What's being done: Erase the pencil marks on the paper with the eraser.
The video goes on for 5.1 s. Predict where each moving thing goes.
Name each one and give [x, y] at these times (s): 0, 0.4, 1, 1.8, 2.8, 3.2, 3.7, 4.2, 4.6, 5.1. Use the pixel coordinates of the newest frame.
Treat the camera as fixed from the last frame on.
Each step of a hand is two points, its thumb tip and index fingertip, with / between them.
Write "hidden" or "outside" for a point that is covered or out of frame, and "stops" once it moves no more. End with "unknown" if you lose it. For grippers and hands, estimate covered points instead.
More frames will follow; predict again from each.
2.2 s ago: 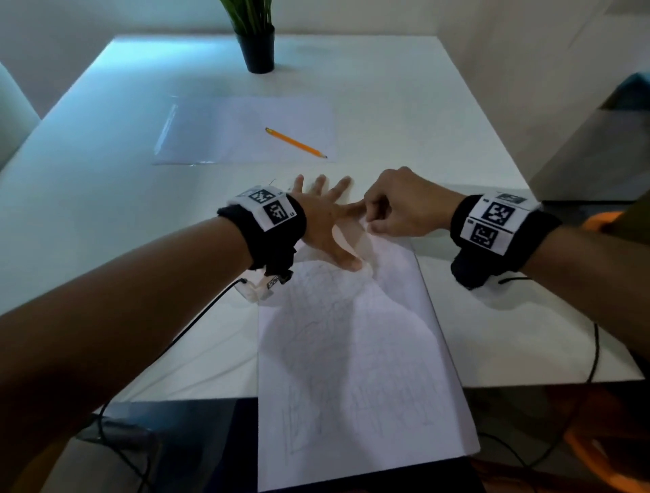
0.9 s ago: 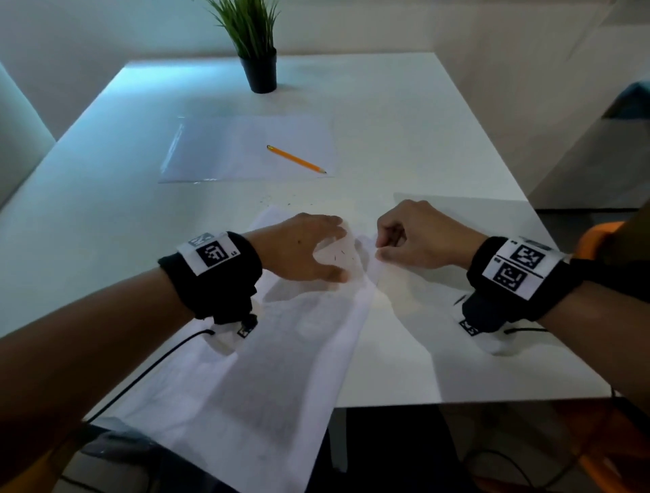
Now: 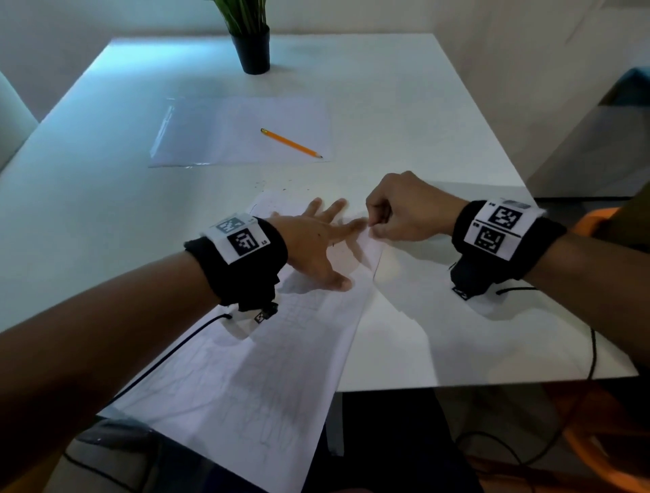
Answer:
white paper sheet with pencil marks: [266, 330] [266, 330] [266, 330] [266, 330] [266, 330] [266, 330] [266, 330] [299, 303] [306, 306] [306, 306]
small white eraser: [370, 231] [362, 249] [363, 227] [361, 223] [360, 225] [359, 234] [359, 231] [377, 204] [360, 226] [359, 240]
left hand: [350, 289]/[364, 220] [351, 289]/[364, 222] [352, 286]/[349, 210] [351, 287]/[342, 207] [352, 288]/[346, 207] [353, 289]/[356, 214] [353, 289]/[356, 215] [380, 249]/[360, 174] [362, 265]/[363, 200] [362, 265]/[364, 203]
right hand: [377, 231]/[382, 234] [368, 247]/[370, 250] [369, 225]/[364, 227] [363, 224]/[363, 221] [365, 226]/[359, 220] [363, 234]/[365, 236] [366, 234]/[369, 237] [381, 203]/[377, 199] [370, 222]/[365, 225] [369, 238]/[367, 241]

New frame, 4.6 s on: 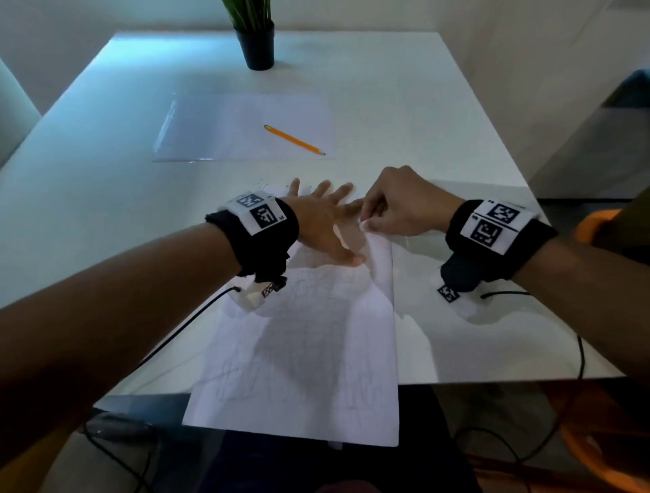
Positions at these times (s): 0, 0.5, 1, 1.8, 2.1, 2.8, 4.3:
small white eraser: [363, 224] [361, 238] [347, 247] [359, 240] [365, 216] [375, 217] hidden
left hand: [363, 262]/[366, 198] [364, 262]/[366, 201] [364, 266]/[367, 209] [354, 237]/[358, 234] [360, 213]/[360, 216] [367, 216]/[371, 221] [364, 224]/[366, 231]
right hand: [372, 219]/[367, 222] [371, 235]/[369, 238] [357, 243]/[357, 245] [367, 264]/[379, 231] [369, 268]/[381, 237] [368, 266]/[372, 229] [379, 277]/[372, 233]

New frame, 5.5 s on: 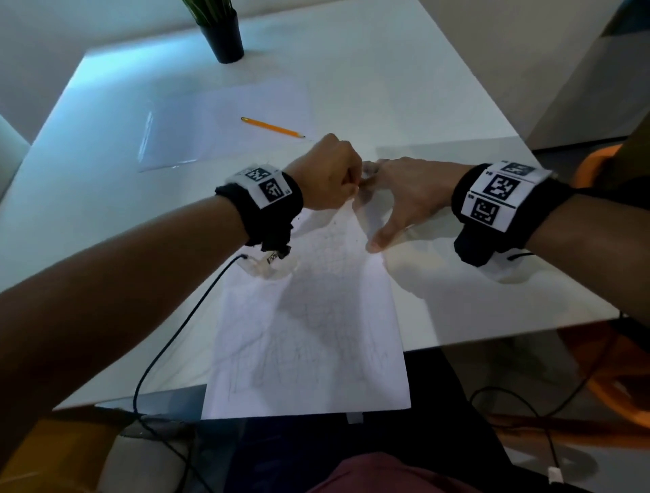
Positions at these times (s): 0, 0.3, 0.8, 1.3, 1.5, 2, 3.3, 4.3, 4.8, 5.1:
small white eraser: hidden hidden [357, 233] [362, 240] [337, 201] [367, 247] [353, 230] [328, 202] [340, 221] [351, 238]
left hand: [349, 185]/[353, 192] [340, 187]/[344, 193] [349, 224]/[352, 230] [345, 237]/[349, 241] [327, 199]/[329, 203] [353, 235]/[359, 242] [340, 226]/[343, 230] [323, 199]/[326, 204] [331, 217]/[338, 220] [341, 233]/[351, 234]
right hand: [369, 252]/[365, 210] [366, 256]/[355, 207] [363, 256]/[375, 208] [367, 262]/[359, 178] [374, 263]/[356, 173] [370, 269]/[353, 186] [371, 263]/[356, 177] [375, 263]/[356, 172] [369, 267]/[356, 194] [364, 264]/[346, 191]

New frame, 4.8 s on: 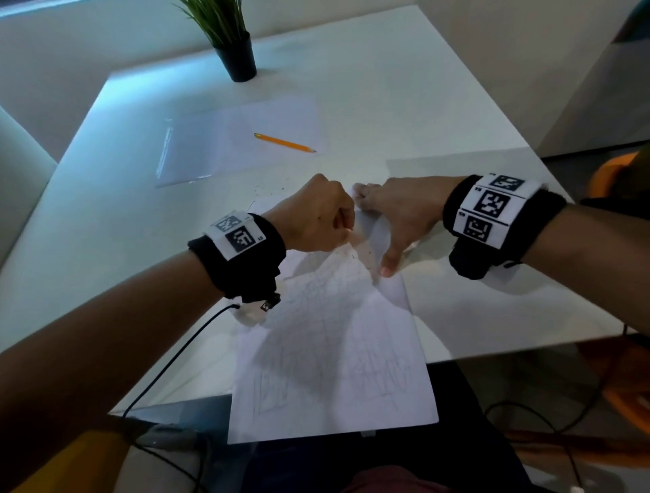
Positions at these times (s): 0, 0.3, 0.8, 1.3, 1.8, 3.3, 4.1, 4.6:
small white eraser: [350, 234] [362, 251] [355, 244] [339, 215] [357, 245] [353, 244] [358, 254] [331, 210]
left hand: [342, 230]/[348, 233] [352, 245]/[362, 247] [346, 243]/[351, 244] [331, 213]/[338, 213] [346, 242]/[347, 244] [339, 241]/[347, 241] [346, 253]/[352, 254] [326, 210]/[325, 211]
right hand: [380, 279]/[366, 206] [375, 276]/[356, 204] [375, 275]/[357, 196] [374, 277]/[357, 196] [375, 277]/[358, 193] [373, 267]/[351, 221] [368, 275]/[342, 217] [365, 281]/[347, 219]

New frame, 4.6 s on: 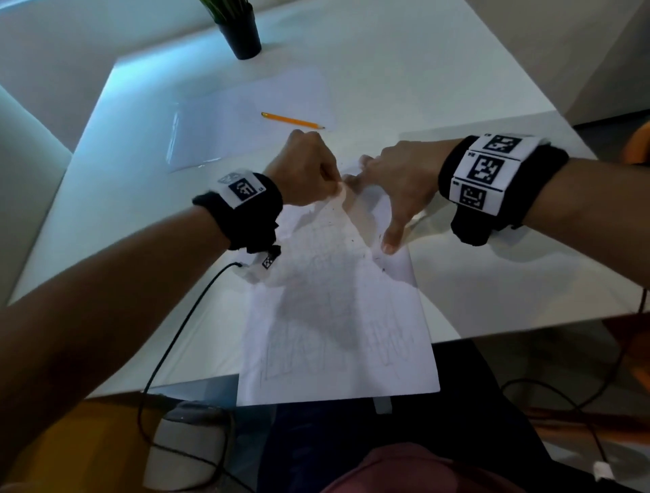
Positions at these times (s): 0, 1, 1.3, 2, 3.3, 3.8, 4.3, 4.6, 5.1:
small white eraser: [341, 188] [370, 246] [360, 230] [344, 210] [367, 243] [353, 223] [340, 214] [319, 194] [338, 218]
left hand: [336, 188]/[336, 190] [359, 244]/[365, 244] [351, 227]/[356, 227] [337, 208]/[339, 211] [353, 240]/[355, 242] [343, 219]/[343, 223] [331, 210]/[334, 211] [313, 191]/[315, 194] [331, 216]/[330, 216]
right hand: [378, 259]/[358, 197] [385, 253]/[349, 171] [382, 250]/[350, 176] [381, 256]/[365, 203] [381, 256]/[363, 206] [381, 259]/[361, 200] [377, 260]/[365, 198] [380, 253]/[345, 172] [372, 245]/[336, 174]

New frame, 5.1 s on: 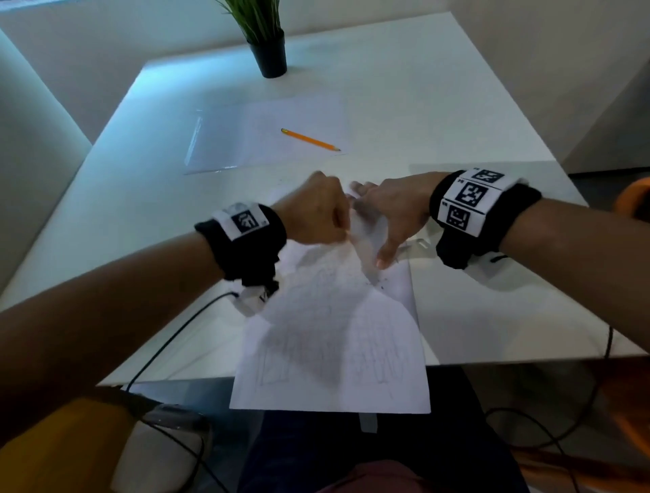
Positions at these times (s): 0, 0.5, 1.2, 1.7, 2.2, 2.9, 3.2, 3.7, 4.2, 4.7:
small white eraser: [347, 236] [358, 258] [343, 223] [344, 238] [365, 278] [331, 225] [326, 213] [326, 225] [347, 258] [330, 232]
left hand: [341, 233]/[340, 233] [347, 254]/[350, 254] [336, 221]/[338, 224] [337, 235]/[338, 237] [351, 275]/[354, 278] [324, 223]/[325, 228] [320, 210]/[321, 215] [321, 223]/[323, 225] [337, 254]/[341, 255] [320, 230]/[325, 232]
right hand: [376, 266]/[348, 194] [377, 272]/[339, 206] [376, 273]/[340, 213] [380, 268]/[343, 205] [382, 265]/[344, 200] [378, 270]/[339, 197] [378, 271]/[338, 198] [379, 271]/[340, 200] [382, 266]/[344, 198] [362, 274]/[329, 210]

